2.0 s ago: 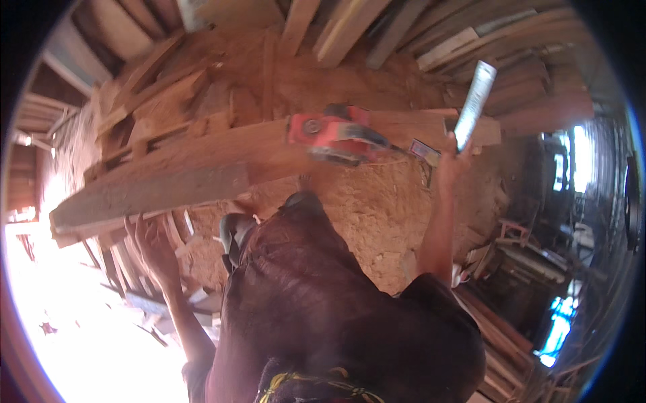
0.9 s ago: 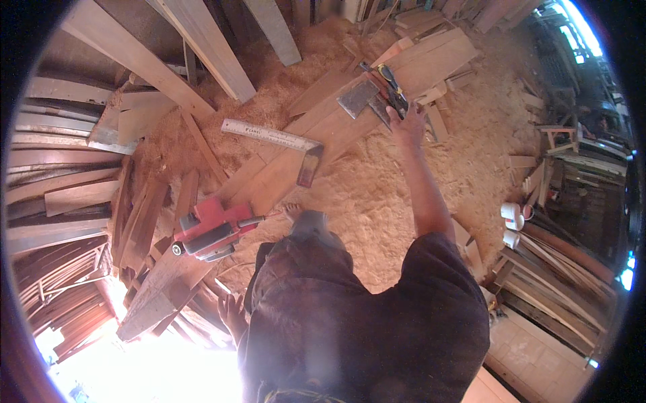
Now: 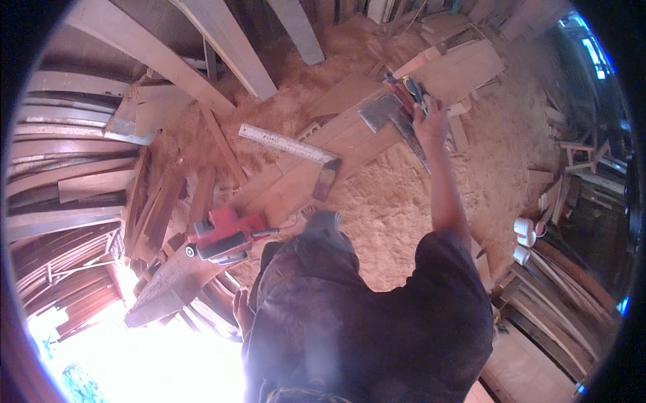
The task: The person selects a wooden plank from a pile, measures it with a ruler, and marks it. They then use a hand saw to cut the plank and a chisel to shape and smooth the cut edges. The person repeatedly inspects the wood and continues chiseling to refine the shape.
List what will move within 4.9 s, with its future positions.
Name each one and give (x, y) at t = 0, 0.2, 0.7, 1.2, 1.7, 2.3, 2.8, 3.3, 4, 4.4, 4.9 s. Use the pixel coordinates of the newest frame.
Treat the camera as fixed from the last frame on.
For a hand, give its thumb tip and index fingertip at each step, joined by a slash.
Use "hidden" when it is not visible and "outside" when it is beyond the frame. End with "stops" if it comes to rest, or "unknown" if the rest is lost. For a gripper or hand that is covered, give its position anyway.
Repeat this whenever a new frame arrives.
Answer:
yellow and black screwdriver: (414, 92) (414, 91) (414, 91) (414, 86) (391, 84) (209, 261) (227, 301) (220, 327) (234, 348) (185, 347) (176, 342)
hatchet with wooden handle: (390, 117) (390, 117) (390, 117) (390, 117) (390, 117) (390, 117) (410, 109) (388, 135) (190, 259) (199, 295) (148, 321)
left hand: (243, 294)/(239, 292) (246, 293)/(244, 291) (252, 293)/(251, 290) (247, 294)/(247, 290) (214, 295)/(209, 288) (214, 254)/(212, 235) (247, 290)/(236, 284) (234, 315)/(229, 311) (238, 337)/(241, 337) (191, 335)/(191, 335) (185, 334)/(185, 332)
right hand: (411, 105)/(422, 94) (396, 129)/(411, 106) (387, 125)/(396, 88) (412, 96)/(421, 81) (390, 99)/(400, 85) (363, 166)/(373, 147) (412, 136)/(419, 127) (360, 180)/(354, 170) (189, 279)/(188, 262) (194, 289)/(207, 296) (154, 322)/(162, 323)

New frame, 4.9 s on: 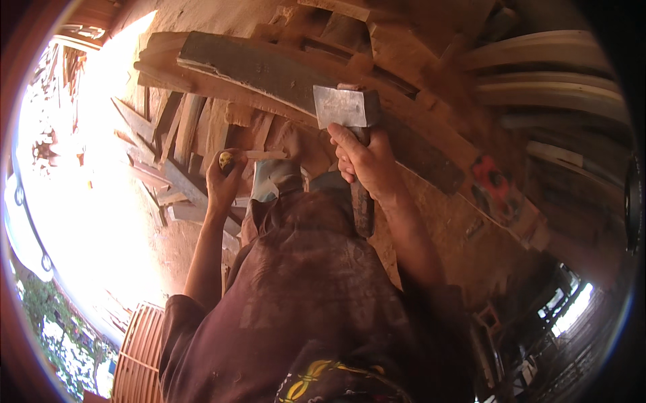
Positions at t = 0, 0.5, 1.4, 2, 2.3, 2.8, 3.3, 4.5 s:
yellow and black screwdriver: (226, 160) (214, 140) (169, 76) (166, 70) (167, 77) (186, 70) (178, 191) (312, 93)
hatchet with wooden handle: (350, 123) (384, 123) (323, 97) (311, 93) (376, 132) (239, 57) (409, 144) (436, 243)
weathered grey wooden beam: (315, 93) (315, 93) (326, 93) (333, 107) (323, 102) (329, 90) (304, 77) (349, 108)
left hand: (243, 158)/(238, 154) (228, 136)/(224, 131) (184, 58)/(186, 62) (180, 55)/(183, 63) (179, 57)/(183, 64) (194, 54)/(199, 60) (184, 175)/(189, 181) (308, 109)/(332, 66)
right hand: (341, 128)/(342, 145) (370, 128)/(375, 145) (309, 107)/(317, 123) (290, 107)/(296, 124) (371, 139)/(365, 151) (243, 65)/(255, 85) (396, 140)/(399, 152) (434, 234)/(428, 238)

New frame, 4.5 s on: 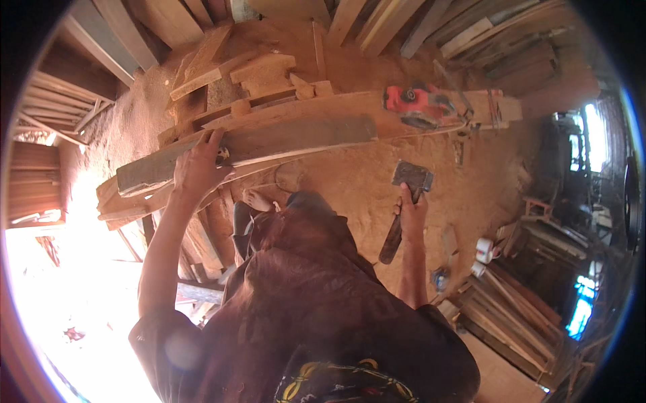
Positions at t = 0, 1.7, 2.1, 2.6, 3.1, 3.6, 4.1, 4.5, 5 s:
yellow and black screwdriver: (221, 156) (232, 239) (207, 255) (140, 229) (137, 211) (132, 191) (140, 192) (139, 197) (144, 182)
hatchet with wooden handle: (410, 187) (323, 136) (185, 168) (419, 143) (409, 123) (415, 112) (174, 147) (353, 117) (304, 151)
weathered grey wooden beam: (247, 146) (231, 146) (231, 146) (231, 146) (257, 139) (256, 133) (238, 137) (250, 137) (271, 133)
left hand: (228, 168)/(219, 128) (242, 237)/(223, 218) (216, 240)/(206, 236) (146, 217)/(135, 212) (149, 201)/(144, 204) (144, 177)/(129, 178) (149, 177)/(144, 180) (145, 180)/(141, 183) (162, 167)/(142, 152)
right hand: (402, 182)/(402, 190) (316, 141)/(321, 148) (185, 178)/(199, 176) (408, 144)/(410, 148) (400, 117)/(398, 120) (409, 105)/(405, 113) (174, 165)/(188, 167) (343, 123)/(351, 131) (308, 160)/(309, 158)

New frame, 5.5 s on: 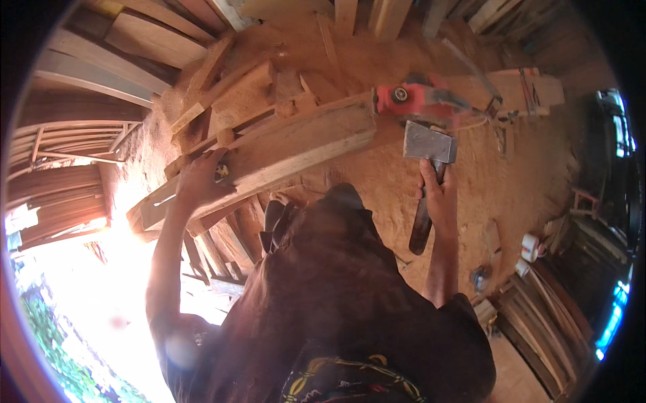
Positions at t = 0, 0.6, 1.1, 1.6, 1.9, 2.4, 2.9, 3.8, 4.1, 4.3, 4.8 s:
yellow and black screwdriver: (218, 174) (225, 150) (166, 276) (210, 262) (215, 279) (201, 212) (229, 173) (202, 146) (150, 258) (185, 270) (217, 255)
hatchet with wooden handle: (429, 154) (335, 139) (351, 137) (217, 168) (227, 161) (325, 131) (416, 138) (266, 138) (352, 115) (227, 152) (232, 187)
weathered grey wooden beam: (264, 156) (255, 154) (244, 159) (244, 159) (244, 159) (244, 159) (261, 154) (245, 148) stops
left hand: (228, 192)/(224, 148) (240, 154)/(228, 133) (171, 265)/(169, 265) (214, 251)/(214, 251) (217, 265)/(218, 266) (218, 207)/(196, 191) (239, 184)/(229, 130) (211, 148)/(203, 137) (154, 242)/(154, 241) (188, 258)/(189, 258) (220, 245)/(221, 244)
right hand: (424, 159)/(423, 167) (326, 145)/(329, 154) (340, 140)/(344, 148) (213, 177)/(226, 178) (222, 172)/(234, 181) (317, 140)/(330, 138) (408, 141)/(408, 149) (261, 149)/(274, 150) (337, 120)/(347, 131) (224, 161)/(238, 169) (233, 198)/(248, 202)

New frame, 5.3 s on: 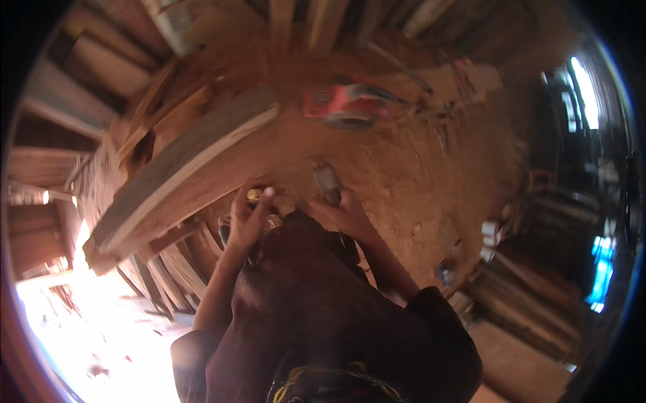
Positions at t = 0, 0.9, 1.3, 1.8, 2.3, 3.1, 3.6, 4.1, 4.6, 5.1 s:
yellow and black screwdriver: (254, 196) (430, 153) (443, 106) hidden hidden hidden hidden (386, 70) (240, 173) (195, 147)
hatchet with wooden handle: (328, 184) (437, 172) (451, 121) (437, 103) (436, 94) (442, 97) (439, 93) (420, 96) (348, 119) (403, 65)
weathered grey wooden beam: (182, 163) (178, 168) (180, 187) (190, 197) (177, 199) (192, 188) (183, 188) (181, 179) stops
left hand: (270, 187)/(274, 185) (267, 125)/(248, 85) (255, 155)/(240, 120) (221, 180)/(207, 135) (206, 193)/(184, 145) (227, 195)/(196, 147) (248, 172)/(228, 138) (372, 126)/(350, 116) (244, 167)/(255, 153) (201, 116)/(211, 136)
right hand: (312, 200)/(320, 192) (428, 166)/(430, 175) (441, 116)/(452, 114) (433, 98)/(446, 92) (433, 93)/(443, 89) (434, 101)/(441, 98) (438, 102)/(443, 99) (410, 113)/(412, 95) (375, 139)/(361, 111) (378, 100)/(384, 95)

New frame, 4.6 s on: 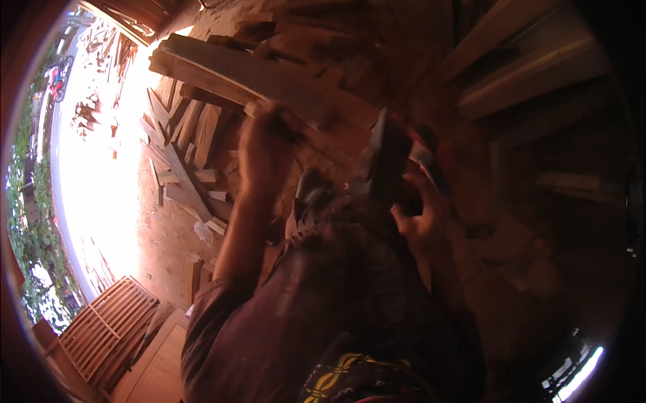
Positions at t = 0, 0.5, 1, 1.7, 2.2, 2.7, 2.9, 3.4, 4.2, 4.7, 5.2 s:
yellow and black screwdriver: (256, 111) (253, 65) (272, 68) (279, 63) (288, 63) (305, 77) (298, 79) (289, 119) (285, 120) (287, 128) (267, 140)
hatchet with wooden handle: (389, 166) (474, 179) (459, 176) (437, 94) (284, 20) (301, 40) (362, 27) (487, 192) (487, 230) (485, 233) hidden
left hand: (264, 110)/(283, 110) (278, 48)/(271, 68) (299, 48)/(292, 66) (313, 50)/(301, 66) (318, 48)/(307, 62) (334, 72)/(327, 78) (325, 71)/(313, 80) (313, 115)/(293, 110) (307, 118)/(288, 112) (313, 130)/(285, 106) (288, 148)/(263, 122)
right hand: (389, 205)/(405, 173) (419, 179)/(432, 182) (410, 181)/(420, 192) (393, 120)/(407, 113) (321, 45)/(329, 25) (344, 52)/(341, 42) (365, 70)/(383, 48) (464, 193)/(470, 196) (480, 223)/(486, 226) (480, 221)/(490, 221) (507, 220)/(505, 218)

